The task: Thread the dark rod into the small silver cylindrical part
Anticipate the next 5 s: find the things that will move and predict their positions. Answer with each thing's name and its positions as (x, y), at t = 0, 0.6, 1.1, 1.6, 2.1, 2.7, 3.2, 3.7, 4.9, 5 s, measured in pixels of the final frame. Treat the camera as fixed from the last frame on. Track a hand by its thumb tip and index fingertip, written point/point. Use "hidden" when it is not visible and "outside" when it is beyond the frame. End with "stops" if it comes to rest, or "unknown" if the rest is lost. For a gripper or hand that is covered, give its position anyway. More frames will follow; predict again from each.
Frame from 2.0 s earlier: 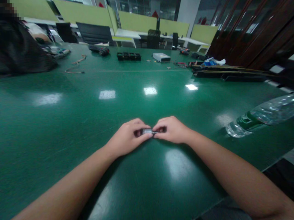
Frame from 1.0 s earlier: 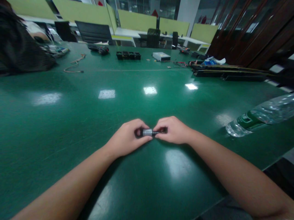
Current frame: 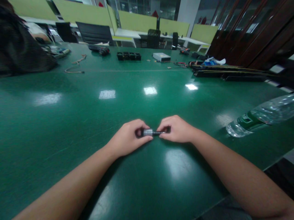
small dark threaded piece: (160, 133) (163, 132) (171, 130) (164, 132) (156, 133) (156, 132) (156, 132) (158, 133) (170, 130) (169, 130)
right hand: (162, 136)/(158, 135) (164, 136)/(161, 135) (173, 134)/(170, 132) (165, 136)/(162, 133) (157, 136)/(155, 134) (156, 136)/(154, 135) (157, 136)/(154, 134) (159, 136)/(157, 135) (171, 134)/(170, 131) (170, 135)/(168, 133)

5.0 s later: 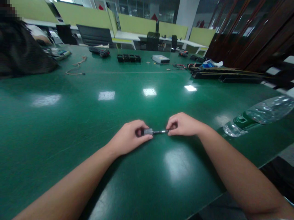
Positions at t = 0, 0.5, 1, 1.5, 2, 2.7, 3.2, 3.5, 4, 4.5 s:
small dark threaded piece: (168, 130) (155, 131) (155, 132) (156, 133) (156, 133) (157, 132) (159, 132) (160, 132) (163, 132) (165, 132)
right hand: (169, 134)/(167, 132) (155, 136)/(153, 133) (157, 135)/(153, 133) (157, 136)/(153, 134) (157, 136)/(154, 134) (159, 136)/(155, 135) (160, 136)/(157, 134) (162, 136)/(159, 134) (164, 135)/(161, 134) (166, 135)/(163, 133)

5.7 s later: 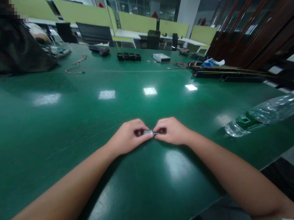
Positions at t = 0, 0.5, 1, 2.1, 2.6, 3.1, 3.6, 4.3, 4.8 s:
small dark threaded piece: (155, 133) (155, 133) (155, 133) (158, 134) (160, 134) (169, 131) (167, 132) (155, 132) (156, 132)
right hand: (157, 137)/(155, 135) (156, 136)/(154, 135) (157, 136)/(154, 135) (160, 137)/(158, 135) (162, 137)/(160, 135) (170, 135)/(167, 133) (167, 136)/(165, 133) (156, 136)/(153, 134) (157, 136)/(154, 134)

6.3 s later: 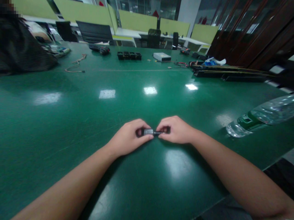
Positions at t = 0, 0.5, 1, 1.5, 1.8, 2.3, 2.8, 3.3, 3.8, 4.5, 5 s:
small dark threaded piece: (159, 133) (162, 133) (170, 129) (156, 132) (156, 132) (157, 132) (157, 132) (158, 133) (161, 133) (171, 129) (157, 132)
right hand: (161, 136)/(158, 134) (164, 137)/(161, 134) (173, 132)/(169, 130) (157, 136)/(155, 135) (158, 135)/(156, 134) (158, 136)/(155, 134) (158, 136)/(156, 135) (160, 136)/(157, 135) (162, 136)/(160, 135) (174, 134)/(171, 131) (157, 137)/(155, 135)

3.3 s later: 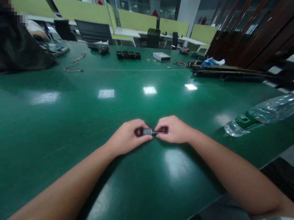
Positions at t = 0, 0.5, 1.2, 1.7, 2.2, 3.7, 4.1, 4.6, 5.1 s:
small dark threaded piece: (157, 133) (159, 132) (170, 129) (155, 132) (156, 132) (156, 132) (157, 133) (160, 132) (168, 128)
right hand: (159, 136)/(156, 135) (161, 136)/(159, 134) (172, 133)/(170, 130) (156, 137)/(153, 134) (157, 136)/(154, 134) (158, 136)/(155, 135) (159, 136)/(156, 135) (162, 136)/(160, 134) (170, 132)/(166, 130)

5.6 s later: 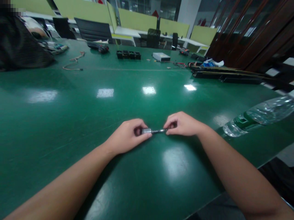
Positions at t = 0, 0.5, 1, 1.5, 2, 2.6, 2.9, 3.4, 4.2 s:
small dark threaded piece: (166, 130) (154, 132) (154, 132) (155, 132) (155, 132) (157, 132) (158, 132) (163, 132) (154, 132)
right hand: (167, 134)/(164, 131) (154, 135)/(152, 133) (155, 136)/(153, 133) (155, 136)/(153, 134) (157, 135)/(154, 134) (160, 136)/(156, 134) (160, 136)/(157, 134) (164, 135)/(161, 134) (154, 136)/(153, 134)

